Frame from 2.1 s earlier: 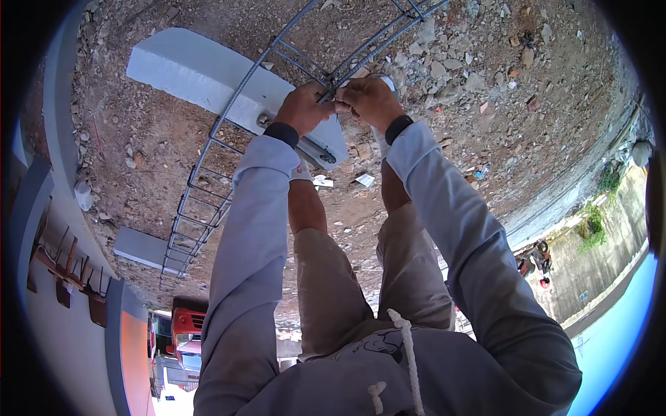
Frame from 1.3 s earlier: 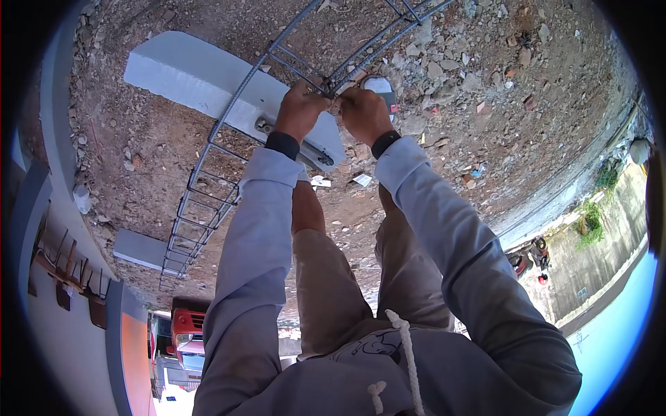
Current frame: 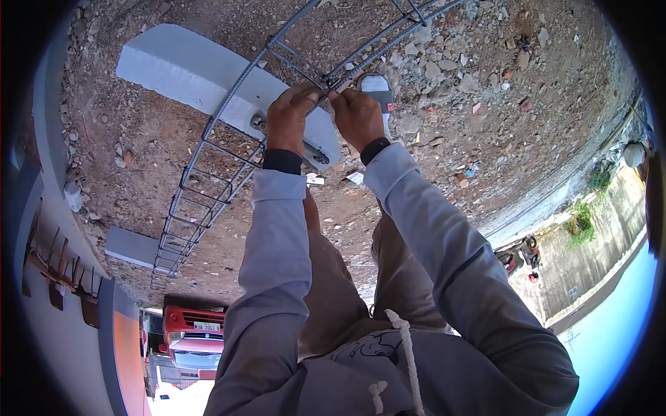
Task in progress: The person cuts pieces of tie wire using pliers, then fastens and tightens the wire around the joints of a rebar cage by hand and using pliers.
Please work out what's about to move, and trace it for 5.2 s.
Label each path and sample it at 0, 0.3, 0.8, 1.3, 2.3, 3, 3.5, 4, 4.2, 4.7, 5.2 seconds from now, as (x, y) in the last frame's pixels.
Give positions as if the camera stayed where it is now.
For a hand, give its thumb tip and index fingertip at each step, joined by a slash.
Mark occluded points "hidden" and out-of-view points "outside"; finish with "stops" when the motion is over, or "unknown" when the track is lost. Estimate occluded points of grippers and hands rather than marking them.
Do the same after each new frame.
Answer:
metal pliers: (305, 148) (305, 148) (305, 148) (305, 148) (293, 142) (357, 124) (352, 129) (349, 168) (351, 174) (367, 160) (374, 167)
left hand: (313, 95)/(312, 85) (316, 105)/(318, 93) (331, 130)/(339, 106) (311, 105)/(321, 97) (313, 132)/(321, 130) (333, 122)/(340, 113) (335, 122)/(339, 114) (349, 118)/(357, 114) (355, 118)/(362, 115) (351, 107)/(359, 112) (353, 108)/(359, 124)
right hand: (333, 95)/(340, 106) (337, 99)/(340, 105) (350, 132)/(346, 133) (342, 88)/(346, 83) (325, 169)/(327, 148) (392, 151)/(383, 121) (388, 155)/(383, 118) (357, 159)/(348, 179) (357, 165)/(352, 178) (380, 186)/(364, 197) (397, 194)/(411, 179)

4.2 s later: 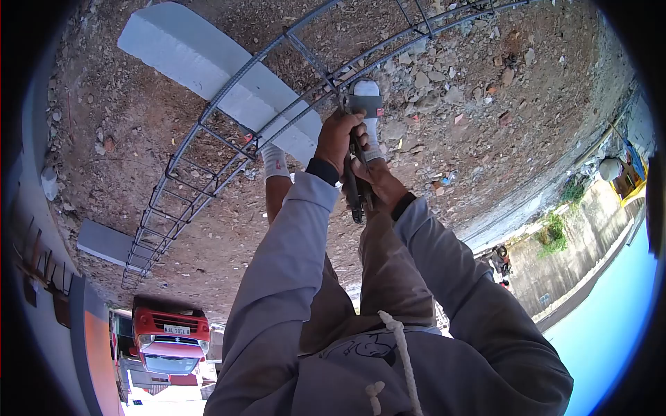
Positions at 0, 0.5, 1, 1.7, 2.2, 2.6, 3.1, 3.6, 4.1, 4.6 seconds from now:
metal pliers: (354, 168) (369, 156) (372, 164) (371, 158) (366, 155) (345, 167) (359, 158) (359, 161) (331, 155) (305, 171)
left hand: (357, 116)/(363, 114) (355, 105)/(360, 111) (355, 107)/(359, 123) (361, 108)/(366, 123) (365, 107)/(358, 118) (347, 110)/(346, 122) (357, 108)/(359, 117) (346, 103)/(357, 114) (315, 128)/(330, 121) (280, 142)/(286, 150)
right hand: (355, 162)/(347, 175) (380, 182)/(362, 193) (393, 191)/(406, 178) (372, 182)/(375, 171) (357, 177)/(362, 185) (347, 191)/(342, 193) (355, 181)/(344, 188) (368, 182)/(347, 196) (334, 187)/(332, 167) (299, 204)/(296, 192)

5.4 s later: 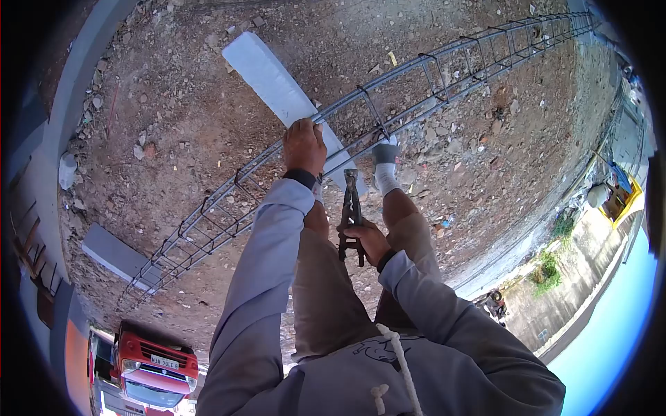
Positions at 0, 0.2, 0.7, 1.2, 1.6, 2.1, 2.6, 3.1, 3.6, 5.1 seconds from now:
metal pliers: (351, 211) (350, 204) (394, 162) (404, 115) (402, 107) stops
short piece of tie wire: hidden hidden hidden hidden hidden (357, 131) (381, 109) (367, 100) (366, 95) (359, 97)
left hand: (318, 125)/(312, 126) (333, 107)/(327, 110) (339, 102)/(334, 109) (340, 101)/(336, 109) (346, 102)/(345, 111) (352, 97)/(349, 98) (357, 96)/(350, 99) (361, 99)/(360, 88) (360, 96)/(363, 89) (362, 105)/(352, 110)
right hand: (347, 229)/(344, 226) (349, 225)/(344, 222) (398, 182)/(402, 157) (410, 127)/(426, 102) (391, 124)/(403, 105) (358, 136)/(352, 136) (388, 112)/(385, 109) (376, 105)/(372, 101) (370, 100)/(369, 101) (365, 96)/(374, 99)

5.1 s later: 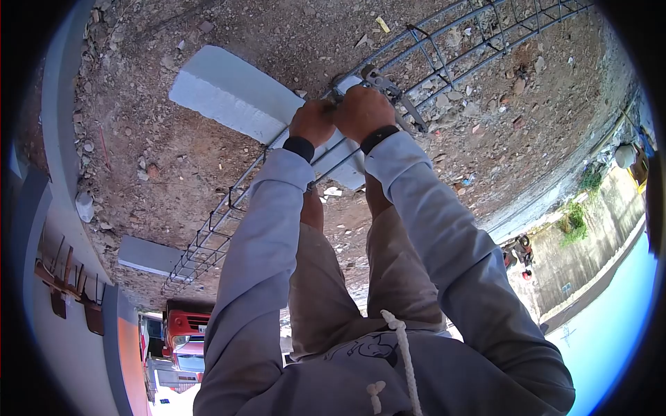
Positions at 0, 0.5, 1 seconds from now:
left hand: (340, 112)/(331, 116) (337, 109)/(340, 111) (328, 96)/(333, 102)

